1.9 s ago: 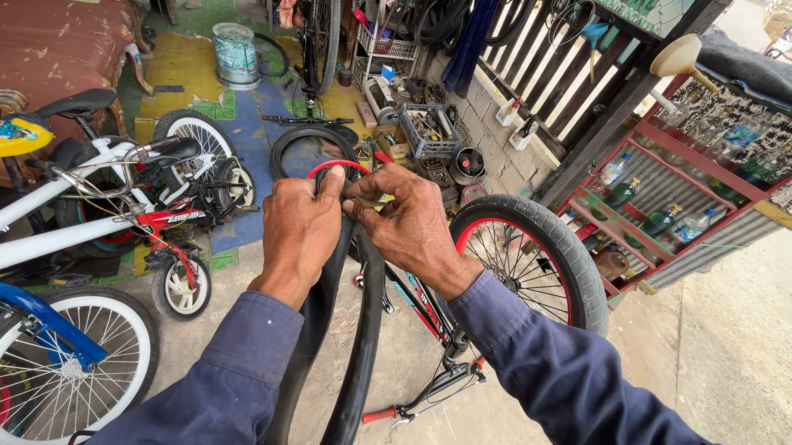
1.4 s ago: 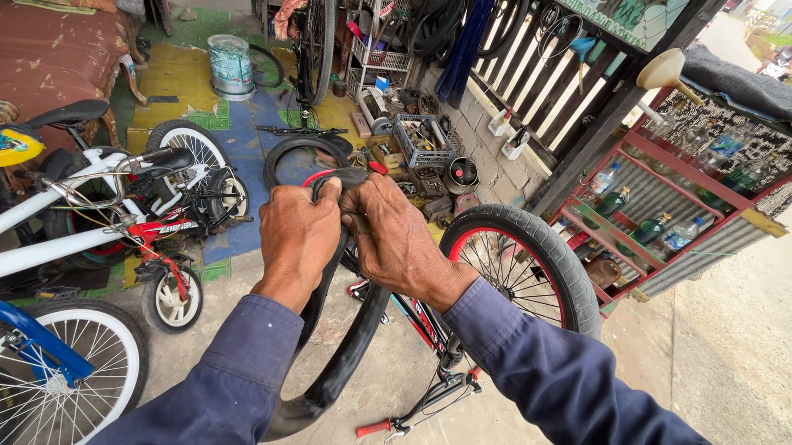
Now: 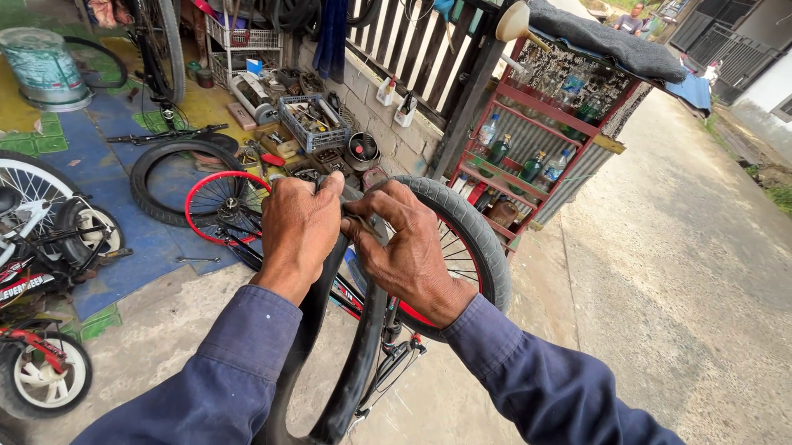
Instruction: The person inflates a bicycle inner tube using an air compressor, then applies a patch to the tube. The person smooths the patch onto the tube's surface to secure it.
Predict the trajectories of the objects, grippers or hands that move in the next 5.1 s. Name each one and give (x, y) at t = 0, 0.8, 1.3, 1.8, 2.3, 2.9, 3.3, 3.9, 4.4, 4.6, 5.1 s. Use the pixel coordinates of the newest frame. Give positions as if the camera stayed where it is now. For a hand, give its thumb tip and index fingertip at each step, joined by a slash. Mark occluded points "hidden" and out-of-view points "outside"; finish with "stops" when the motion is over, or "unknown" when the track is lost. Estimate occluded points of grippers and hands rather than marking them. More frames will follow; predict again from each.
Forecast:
black bicycle inner tube: (322, 294) (337, 287) (317, 306) (301, 313) (297, 306) (290, 308) (284, 309) (291, 314) (287, 302) (292, 314) (285, 320)
small brownish rubber patch: hidden hidden hidden hidden (318, 196) (314, 202) (311, 206) (306, 202) (288, 216) (290, 220) (293, 226)
left hand: (340, 173)/(327, 212) (339, 176)/(322, 213) (321, 162)/(317, 205) (304, 161)/(296, 207) (278, 155)/(264, 207) (280, 157)/(278, 213) (256, 155)/(243, 215) (255, 162)/(265, 218) (264, 186)/(264, 197) (265, 198)/(260, 203) (268, 201)/(266, 210)
right hand: (344, 226)/(352, 207) (346, 226)/(349, 203) (347, 197)/(349, 191) (324, 202)/(324, 193) (323, 197)/(326, 193) (306, 203)/(310, 195) (317, 195)/(318, 195) (300, 216)/(300, 178) (293, 220)/(292, 208) (285, 237)/(287, 191) (288, 231)/(291, 220)

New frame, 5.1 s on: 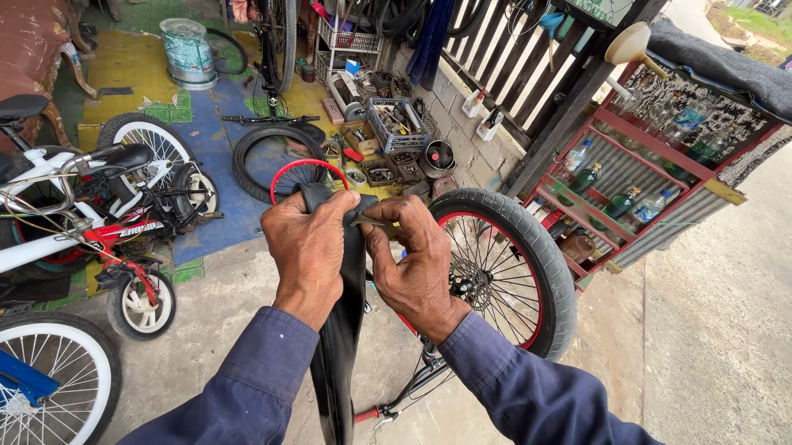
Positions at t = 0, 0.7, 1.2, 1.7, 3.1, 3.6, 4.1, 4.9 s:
small brownish rubber patch: (369, 221) (358, 207) (372, 223) (362, 230) (365, 229) (363, 236) (362, 238) (347, 231)
left hand: (349, 194)/(346, 202) (342, 181)/(338, 186) (343, 190)/(341, 197) (334, 185)/(330, 189) (345, 186)/(339, 191) (344, 187)/(338, 192) (341, 190)/(335, 193) (332, 181)/(328, 183)
right hand: (363, 225)/(368, 215) (356, 227)/(371, 200) (356, 224)/(356, 209) (353, 232)/(352, 219) (358, 227)/(359, 214) (361, 235)/(360, 222) (358, 238)/(359, 222) (354, 233)/(351, 217)

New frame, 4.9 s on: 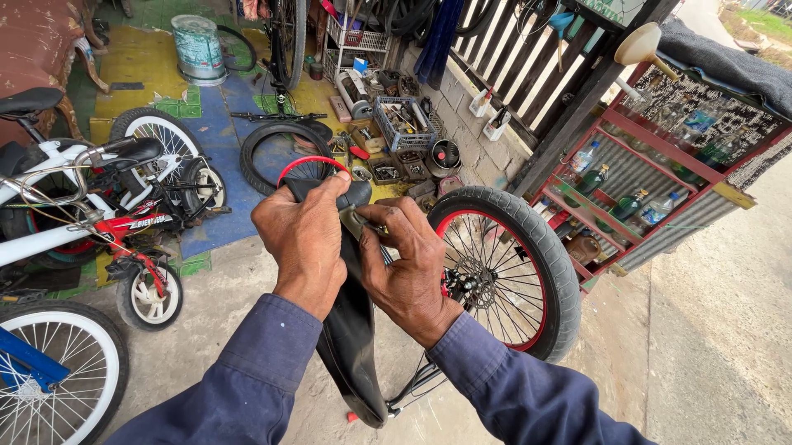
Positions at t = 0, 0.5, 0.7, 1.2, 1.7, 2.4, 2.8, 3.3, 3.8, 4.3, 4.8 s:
black bicycle inner tube: (350, 303) (355, 303) (353, 307) (315, 275) (341, 244) (406, 246) (401, 237) (386, 244) (384, 253) (389, 259) (388, 271)
small brownish rubber patch: (356, 222) (357, 221) (365, 230) (398, 255) hidden hidden hidden hidden hidden hidden hidden
left hand: (343, 172)/(339, 175) (344, 176)/(343, 180) (338, 176)/(333, 181) (297, 154)/(309, 166) (380, 189)/(373, 202) (373, 243)/(379, 227) (390, 209)/(390, 209) (388, 235)/(388, 230) (396, 221)/(387, 234) (386, 253)/(386, 245) (406, 252)/(396, 264)
right hand: (364, 226)/(361, 209) (361, 222)/(358, 205) (363, 235)/(361, 219) (413, 264)/(391, 245) (384, 204)/(358, 199) (437, 209)/(422, 207) (441, 215)/(435, 223) (422, 217)/(418, 229) (421, 259)/(404, 247) (416, 241)/(402, 244) (413, 242)/(400, 234)

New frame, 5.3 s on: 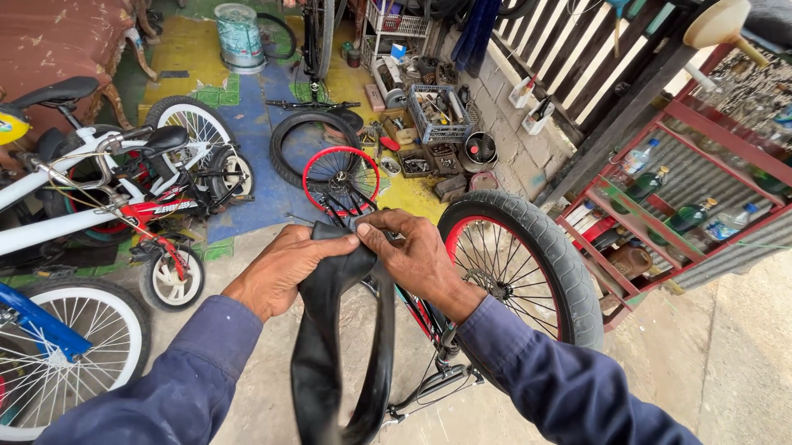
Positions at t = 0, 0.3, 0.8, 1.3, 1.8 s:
black bicycle inner tube: (324, 303) (327, 262) (288, 179) (280, 135) (282, 76)
left hand: (352, 239)/(337, 244) (294, 173)/(314, 185) (249, 85)/(271, 94) (218, 55)/(231, 66) (226, 17)/(238, 21)
right hand: (358, 237)/(359, 224) (333, 231)/(347, 198) (306, 147)/(297, 159) (270, 101)/(268, 104) (277, 54)/(277, 59)

